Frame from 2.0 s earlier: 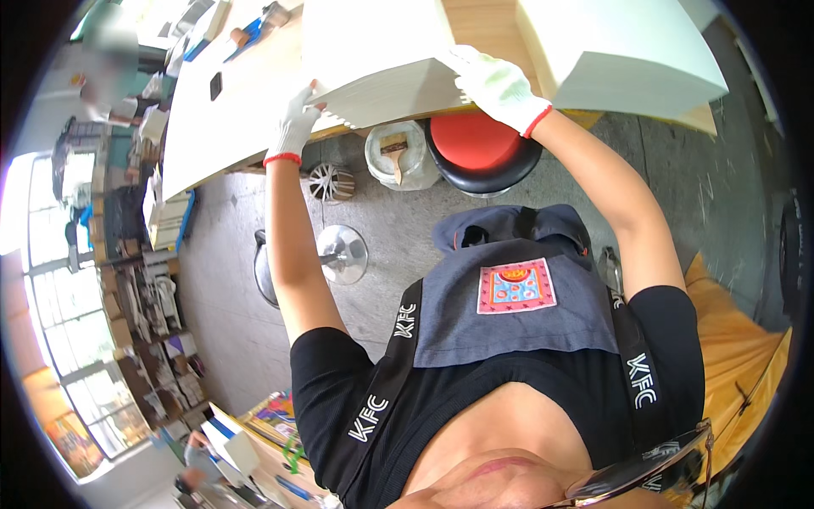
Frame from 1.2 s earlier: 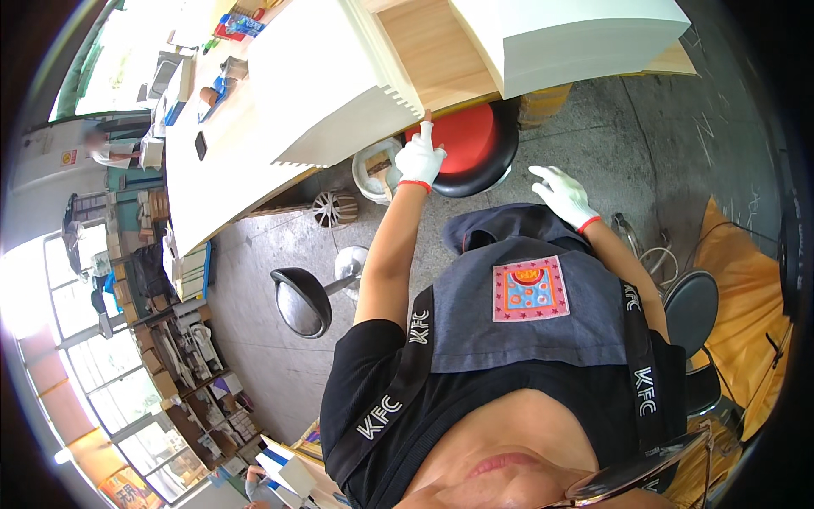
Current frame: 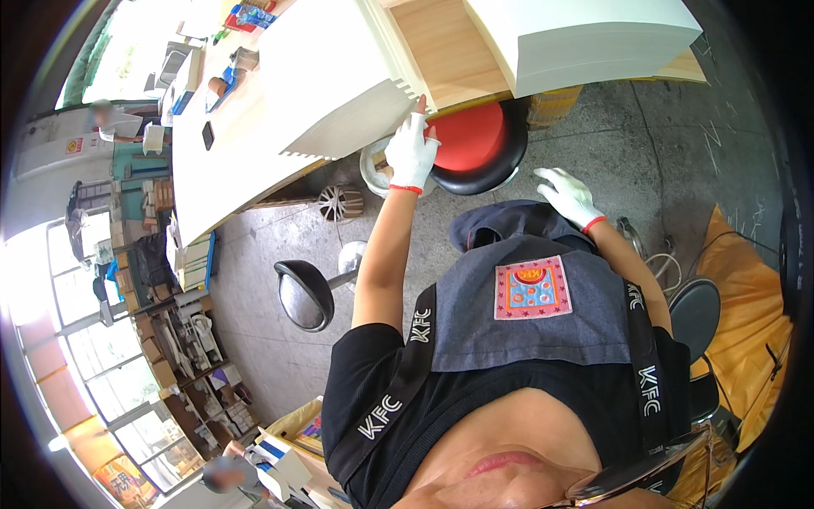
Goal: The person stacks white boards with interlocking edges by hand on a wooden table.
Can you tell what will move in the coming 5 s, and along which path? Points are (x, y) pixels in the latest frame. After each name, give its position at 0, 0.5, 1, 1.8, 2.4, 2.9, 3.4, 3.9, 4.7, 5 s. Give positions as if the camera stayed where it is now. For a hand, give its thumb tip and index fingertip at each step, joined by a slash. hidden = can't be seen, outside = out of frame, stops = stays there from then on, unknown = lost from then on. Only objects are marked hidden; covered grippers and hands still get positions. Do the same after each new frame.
bundle of white sheets: (585, 13) (585, 13) (585, 13) (585, 13) (585, 13) (585, 13) (585, 13) outside outside outside
left hand: (434, 133)/(421, 97) (429, 129)/(410, 92) (411, 116)/(396, 79) (389, 119)/(383, 77) (386, 124)/(369, 86) (419, 115)/(379, 86) outside outside (640, 11)/outside (638, 3)/outside
right hand: (542, 188)/(539, 173) (542, 190)/(540, 175) (540, 189)/(538, 174) (526, 186)/(522, 172) (571, 182)/(564, 167) (619, 162)/(610, 149) (683, 12)/(676, 32) outside outside outside/(667, 1)

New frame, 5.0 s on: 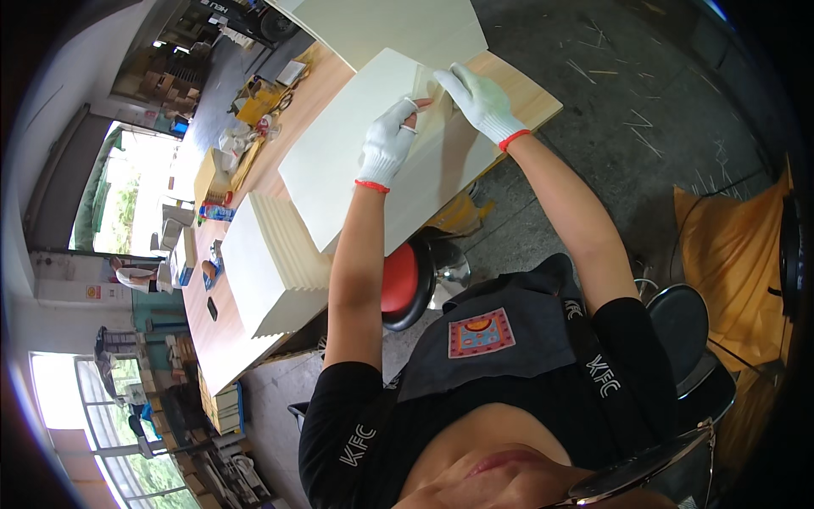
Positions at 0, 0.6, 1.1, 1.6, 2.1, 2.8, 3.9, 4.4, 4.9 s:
left hand: (419, 120)/(423, 102) (430, 129)/(425, 108) (421, 122)/(413, 86) (406, 118)/(417, 97) (425, 120)/(421, 98) (422, 120)/(419, 98) (431, 123)/(426, 108) stops

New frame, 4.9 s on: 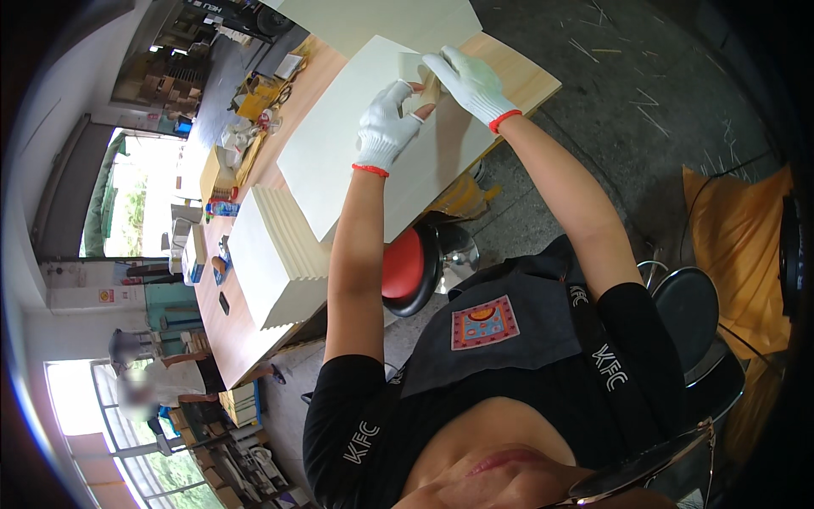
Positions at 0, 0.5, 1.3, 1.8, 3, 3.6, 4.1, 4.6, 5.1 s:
left hand: (425, 105)/(419, 89) (419, 99)/(417, 85) (428, 107)/(420, 90) (405, 96)/(412, 79) (412, 94)/(414, 77) (419, 101)/(414, 85) (428, 106)/(419, 87) (427, 104)/(421, 89) (422, 100)/(420, 88)
right hand: (428, 58)/(443, 70) (427, 59)/(444, 71) (430, 59)/(448, 72) (445, 79)/(462, 71) (425, 62)/(439, 74) stops

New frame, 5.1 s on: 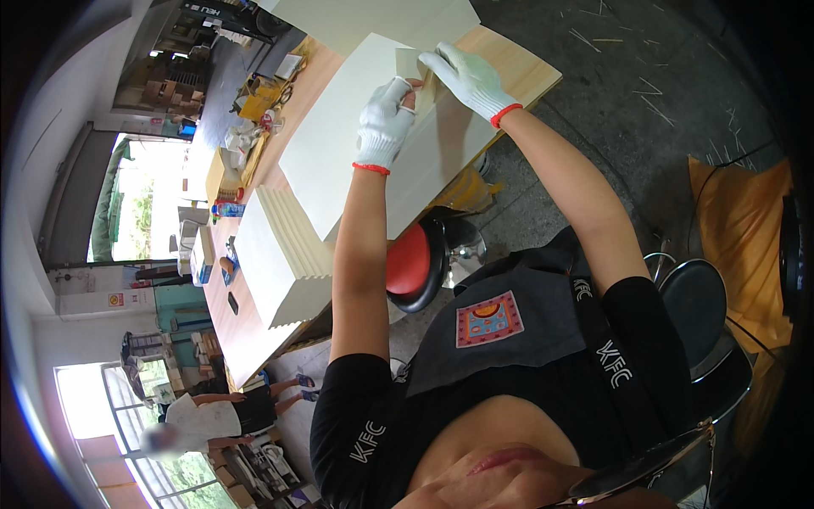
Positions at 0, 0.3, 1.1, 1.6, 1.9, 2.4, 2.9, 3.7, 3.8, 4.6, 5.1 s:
bundle of white sheets: (351, 123) (351, 124) (350, 125) (350, 124) (351, 125) (351, 123) (351, 123) (312, 130) (285, 158) (242, 221) (200, 249)
left hand: (419, 97)/(417, 85) (424, 101)/(416, 85) (418, 101)/(416, 76) (413, 95)/(416, 83) (419, 99)/(415, 85) (415, 98)/(414, 81) (420, 110)/(422, 85) (325, 107)/(319, 106) (256, 136)/(256, 135) (208, 254)/(205, 239) (176, 286)/(173, 268)
right hand: (423, 59)/(438, 64) (423, 59)/(439, 66) (428, 57)/(448, 64) (421, 69)/(433, 62) (426, 60)/(430, 57) (426, 65)/(433, 57) (430, 63)/(442, 61) (437, 137)/(408, 102) (436, 137)/(406, 103) (354, 242)/(323, 204) (260, 257)/(220, 236)

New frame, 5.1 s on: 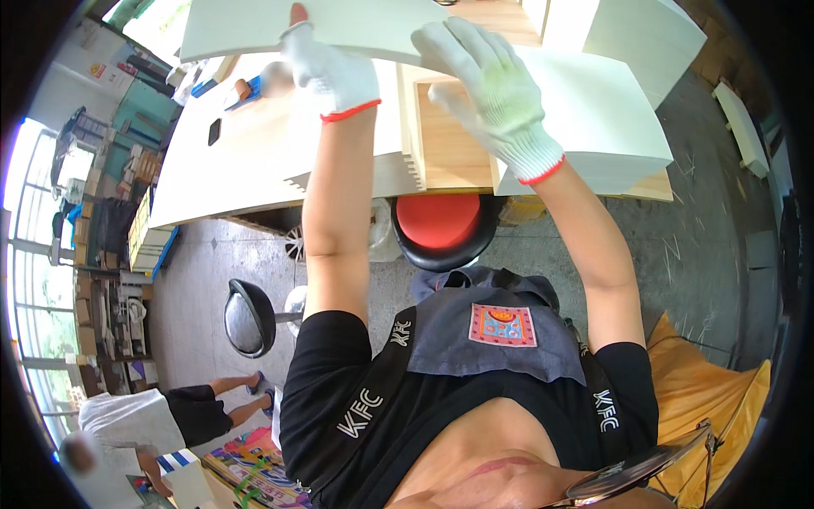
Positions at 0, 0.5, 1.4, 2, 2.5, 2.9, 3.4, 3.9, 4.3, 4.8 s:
bundle of white sheets: (324, 23) (342, 69) (351, 101) (352, 102) (353, 94) stops
bundle of white sheets: (582, 99) (582, 99) (582, 99) (582, 99) (582, 99) (582, 99) (554, 91) stops
left hand: (294, 15)/outside (257, 108)/(243, 88) (306, 177)/(299, 164) (303, 178)/(298, 165) (282, 167)/(279, 144) (492, 110)/(502, 92) (615, 126)/(623, 121) (623, 133)/(630, 124) (623, 135)/(628, 116) (620, 138)/(627, 125)
right hand: (444, 94)/(453, 31) (407, 33)/(405, 11) (412, 158)/(408, 149) (417, 153)/(410, 152) (430, 181)/(431, 144) (680, 143)/(676, 137) (646, 130)/(655, 137) (659, 127)/(644, 122) stops

